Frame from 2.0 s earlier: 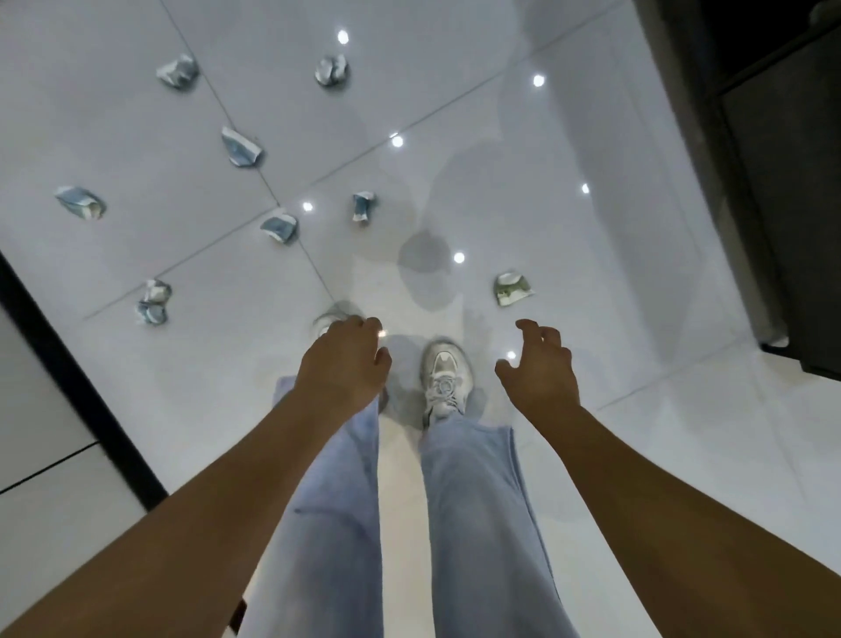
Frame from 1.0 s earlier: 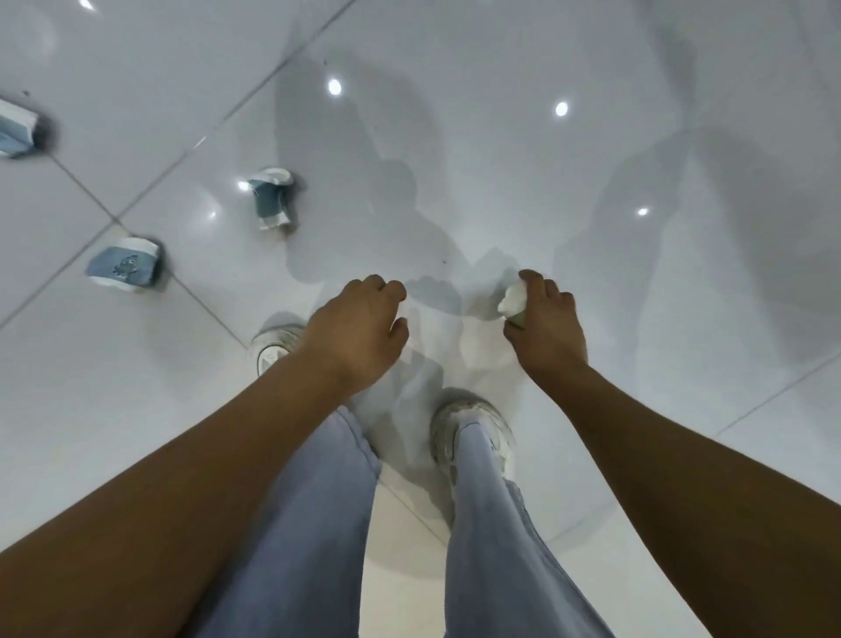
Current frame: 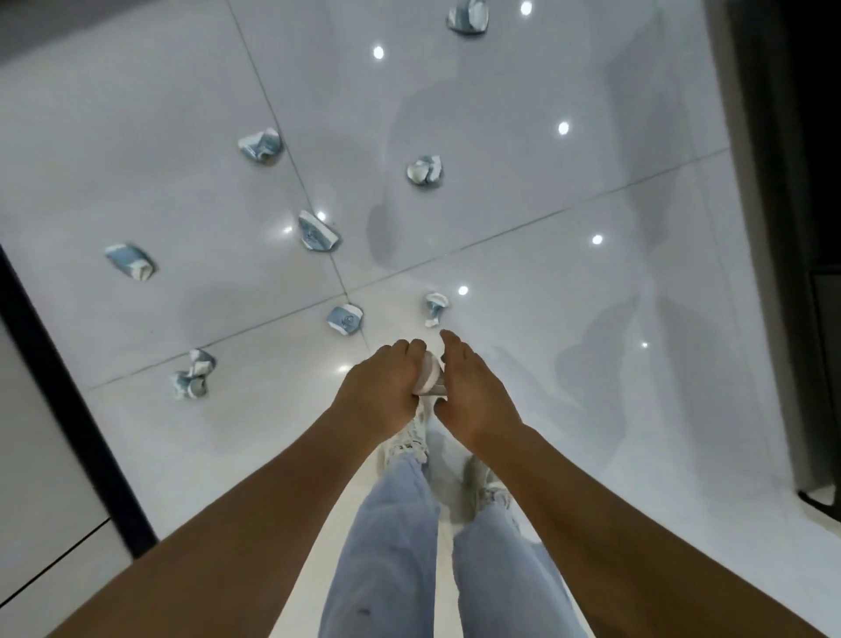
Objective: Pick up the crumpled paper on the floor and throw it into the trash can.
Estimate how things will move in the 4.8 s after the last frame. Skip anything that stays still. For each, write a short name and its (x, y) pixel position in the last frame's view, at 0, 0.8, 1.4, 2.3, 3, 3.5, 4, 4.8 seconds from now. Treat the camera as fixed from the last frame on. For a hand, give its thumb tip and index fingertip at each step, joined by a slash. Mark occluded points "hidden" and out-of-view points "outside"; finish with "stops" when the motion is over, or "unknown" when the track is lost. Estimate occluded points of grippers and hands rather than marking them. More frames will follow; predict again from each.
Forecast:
crumpled green and white paper cup: (430, 376) (381, 345) (386, 340) outside outside outside outside outside
crumpled blue and white paper cup: (435, 308) (416, 308) (396, 308) hidden outside outside outside outside
left hand: (412, 382)/(421, 354) (360, 351)/(356, 332) (350, 352)/(346, 331) outside outside outside outside outside
right hand: (440, 391)/(441, 326) (433, 332)/(419, 304) (401, 336)/(389, 315) outside outside outside outside outside

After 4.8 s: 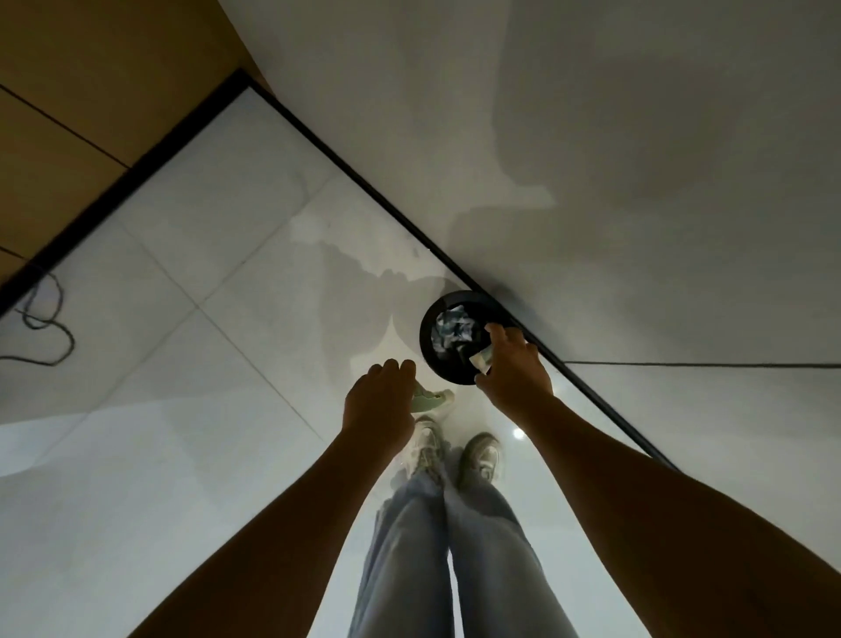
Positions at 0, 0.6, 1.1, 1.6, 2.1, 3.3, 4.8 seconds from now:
crumpled green and white paper cup: (428, 399) (480, 352) (461, 344) (461, 344) hidden hidden hidden
left hand: (404, 399)/(408, 373) (467, 353)/(469, 314) (526, 400)/(527, 365) outside/(699, 622) outside outside outside
right hand: (479, 373)/(490, 323) (512, 379)/(518, 345) (572, 431)/(584, 388) outside outside outside outside

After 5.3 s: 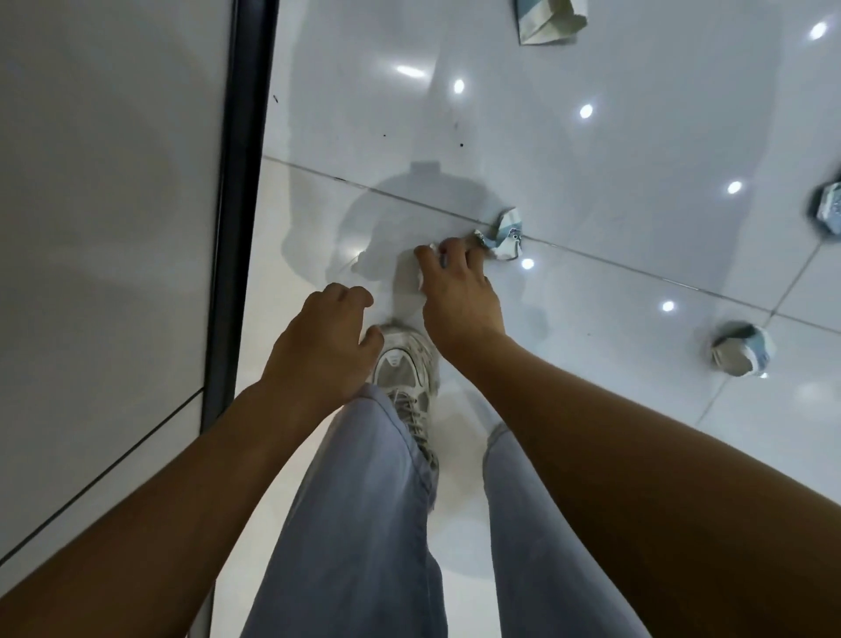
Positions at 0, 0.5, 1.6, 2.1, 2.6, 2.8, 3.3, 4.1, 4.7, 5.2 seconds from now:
crumpled blue and white paper cup: (434, 260) (466, 375) (386, 312) (386, 445) hidden hidden hidden outside outside outside
crumpled blue and white paper cup: (503, 235) (503, 235) (493, 219) (549, 304) hidden hidden hidden outside outside outside
left hand: (377, 317)/(370, 291) (448, 401)/(463, 320) (378, 327)/(374, 280) (370, 478)/(357, 392) unknown
right hand: (441, 302)/(425, 250) (480, 402)/(461, 303) (503, 269)/(471, 225) (583, 387)/(501, 314) unknown

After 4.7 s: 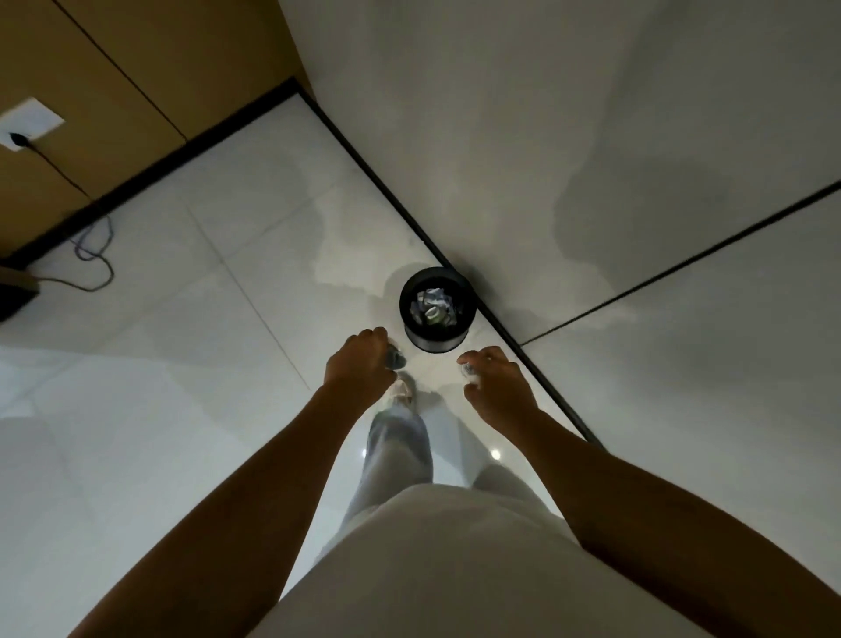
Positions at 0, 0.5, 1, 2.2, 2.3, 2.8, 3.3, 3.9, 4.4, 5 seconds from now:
crumpled blue and white paper cup: (394, 358) (386, 298) (441, 278) hidden hidden hidden hidden hidden hidden hidden
crumpled blue and white paper cup: (468, 370) (438, 285) hidden hidden hidden hidden hidden hidden hidden hidden
left hand: (394, 370)/(384, 344) (385, 305)/(379, 281) (436, 296)/(433, 267) (516, 456)/(524, 433) (540, 512)/(549, 485) outside outside outside outside outside
right hand: (473, 385)/(461, 359) (436, 298)/(440, 274) (463, 323)/(470, 305) (525, 516)/(560, 506) (541, 582)/(578, 575) outside outside outside outside outside

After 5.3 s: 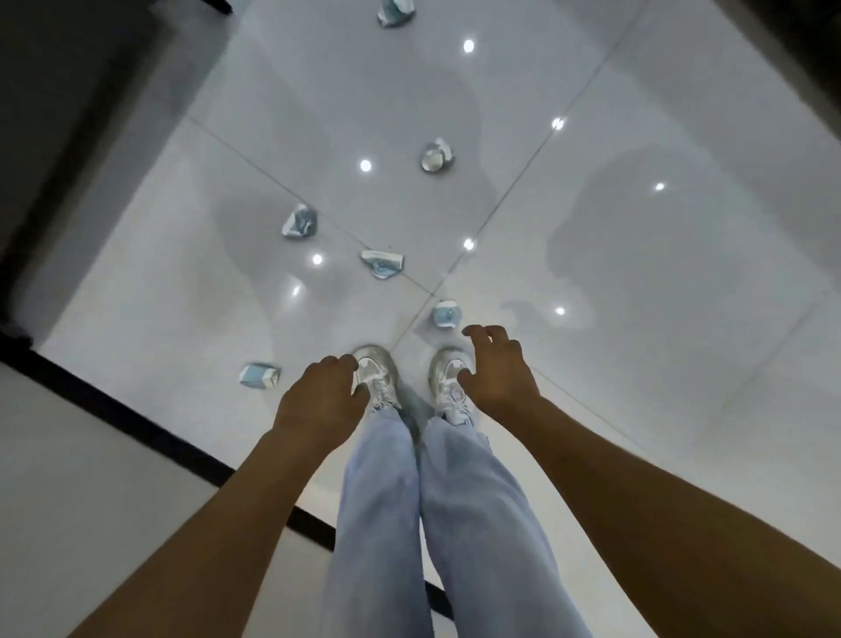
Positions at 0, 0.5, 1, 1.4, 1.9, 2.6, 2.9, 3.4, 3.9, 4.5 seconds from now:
crumpled blue and white paper cup: (445, 314) (440, 314) (425, 336) (401, 338) (376, 336) (353, 322) (357, 325) (414, 327) outside outside
flattened blue and white paper cup: (382, 263) (382, 263) (382, 263) (382, 263) (382, 263) (383, 267) (401, 295) (547, 355) outside outside
left hand: (364, 377)/(354, 362) (392, 341)/(388, 331) (400, 334)/(398, 309) (407, 356)/(408, 315) (379, 353)/(368, 314) (357, 334)/(339, 297) (361, 342)/(347, 300) (387, 358)/(393, 287) outside outside
right hand: (462, 365)/(467, 326) (439, 327)/(439, 293) (420, 350)/(421, 315) (404, 348)/(393, 297) (392, 344)/(377, 297) (398, 285)/(372, 264) (405, 309)/(390, 272) (550, 391)/(546, 282) outside outside

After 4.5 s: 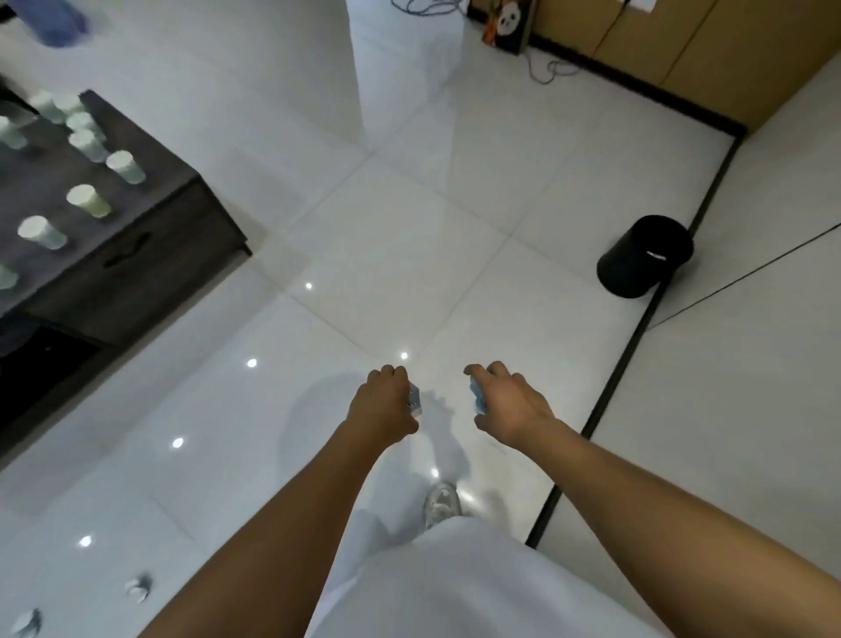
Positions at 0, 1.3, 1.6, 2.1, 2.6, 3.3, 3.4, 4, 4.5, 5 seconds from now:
crumpled blue and white paper cup: (414, 399) (704, 144) (713, 145) (693, 174) (705, 186) hidden hidden hidden hidden hidden
flattened blue and white paper cup: (478, 395) (735, 174) (738, 169) (711, 182) hidden hidden hidden hidden hidden hidden
left hand: (411, 417)/(404, 386) (703, 149)/(702, 133) (718, 151)/(710, 137) (698, 180)/(691, 167) (710, 202)/(704, 191) (712, 106)/(699, 103) (702, 99)/(687, 96) (556, 175)/(534, 182) (431, 361)/(413, 379) (314, 476)/(306, 504)
right hand: (482, 411)/(468, 368) (729, 174)/(740, 156) (734, 168)/(741, 154) (708, 185)/(721, 179) (728, 205)/(738, 203) (720, 113)/(717, 106) (710, 110)/(702, 102) (573, 154)/(547, 147) (432, 325)/(400, 328) (294, 420)/(264, 439)

